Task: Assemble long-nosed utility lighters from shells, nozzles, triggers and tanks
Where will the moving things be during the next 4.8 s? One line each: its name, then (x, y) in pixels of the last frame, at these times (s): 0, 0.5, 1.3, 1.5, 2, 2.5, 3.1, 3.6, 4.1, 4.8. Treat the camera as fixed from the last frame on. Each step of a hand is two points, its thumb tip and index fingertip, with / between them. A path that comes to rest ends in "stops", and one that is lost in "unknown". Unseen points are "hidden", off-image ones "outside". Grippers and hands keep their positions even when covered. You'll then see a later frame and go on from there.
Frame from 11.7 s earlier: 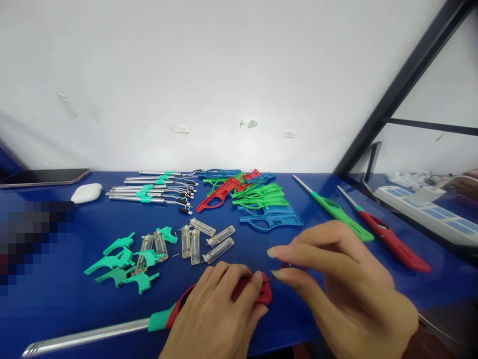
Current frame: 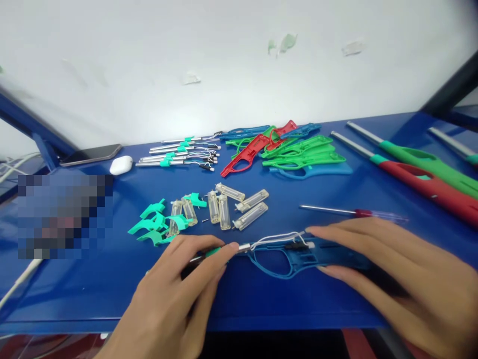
metal nozzle with green collar and wires: (232, 250) (231, 250) (228, 255) (228, 256) (227, 261) (228, 263) (226, 262) (225, 263) (226, 266) (223, 263)
left hand: (204, 268)/(236, 249) (201, 265)/(237, 248) (187, 274)/(239, 248) (187, 275)/(240, 250) (175, 290)/(241, 254) (184, 284)/(242, 259) (172, 287)/(235, 262) (171, 290)/(238, 266) (172, 294)/(244, 267) (174, 291)/(240, 261)
right hand: (332, 267)/(309, 231) (332, 265)/(308, 232) (333, 265)/(308, 235) (332, 268)/(308, 235) (332, 267)/(309, 236) (333, 271)/(306, 239) (340, 267)/(310, 242) (337, 273)/(308, 246) (341, 273)/(313, 243) (352, 273)/(318, 251)

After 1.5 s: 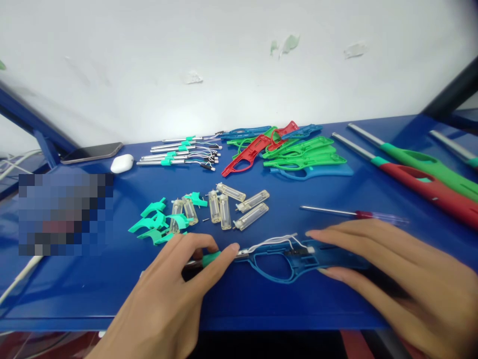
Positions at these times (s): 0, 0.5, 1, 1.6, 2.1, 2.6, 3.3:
metal nozzle with green collar and wires: (228, 255) (227, 261) (228, 262) (225, 262) (225, 263) (226, 266) (223, 263)
left hand: (187, 274)/(240, 250) (174, 290)/(241, 254) (184, 283)/(242, 259) (171, 286)/(235, 262) (170, 289)/(237, 265) (172, 293)/(243, 267) (173, 290)/(240, 261)
right hand: (332, 269)/(309, 235) (331, 268)/(309, 237) (333, 272)/(306, 240) (340, 268)/(310, 243) (337, 274)/(308, 246) (341, 274)/(313, 244) (352, 274)/(318, 252)

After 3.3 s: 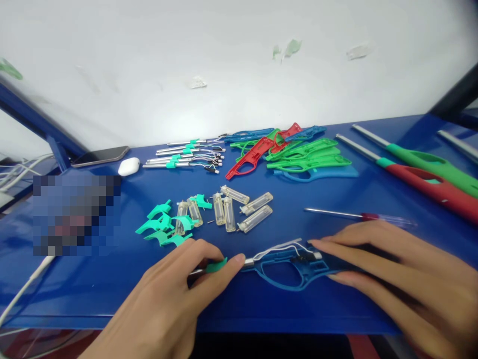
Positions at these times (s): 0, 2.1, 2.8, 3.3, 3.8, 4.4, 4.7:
left hand: (180, 291)/(245, 262) (195, 275)/(242, 259) (221, 259)/(237, 251) (214, 264)/(233, 280) (214, 267)/(248, 260) (215, 263)/(253, 263) (210, 265)/(253, 261)
right hand: (358, 278)/(324, 255) (346, 270)/(318, 249) (346, 271)/(318, 249) (345, 270)/(317, 248) (343, 270)/(313, 248) (334, 276)/(307, 249) (318, 263)/(299, 252)

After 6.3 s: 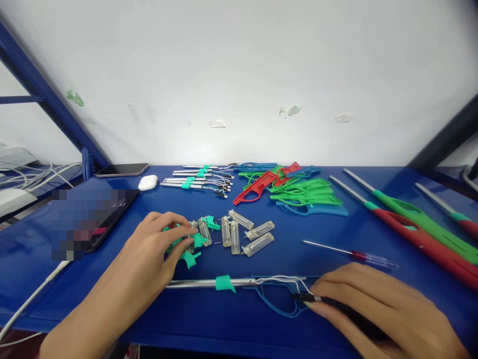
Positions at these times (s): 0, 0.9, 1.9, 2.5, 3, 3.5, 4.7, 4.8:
blue lighter shell half: (294, 299) (294, 299) (299, 304) (304, 287) (307, 288) (306, 289) (305, 292) (310, 297)
metal nozzle with green collar and wires: (227, 283) (227, 283) (220, 283) (210, 286) (206, 289) (212, 281) (211, 281) (216, 281)
green plastic trigger: hidden (186, 234) (286, 294) (298, 299) (301, 303) (299, 299) stops
left hand: (191, 233)/(197, 235) (193, 234)/(199, 232) (261, 293)/(281, 284) (283, 305)/(290, 289) (285, 300)/(294, 296) (274, 292)/(292, 289) (268, 291)/(289, 288) (274, 298)/(291, 291)
right hand: (324, 301)/(318, 296) (320, 302)/(311, 295) (317, 301)/(309, 301) (319, 303)/(308, 302) (320, 304)/(313, 308) (327, 309)/(312, 305) (325, 312)/(311, 305) (325, 315)/(310, 305)

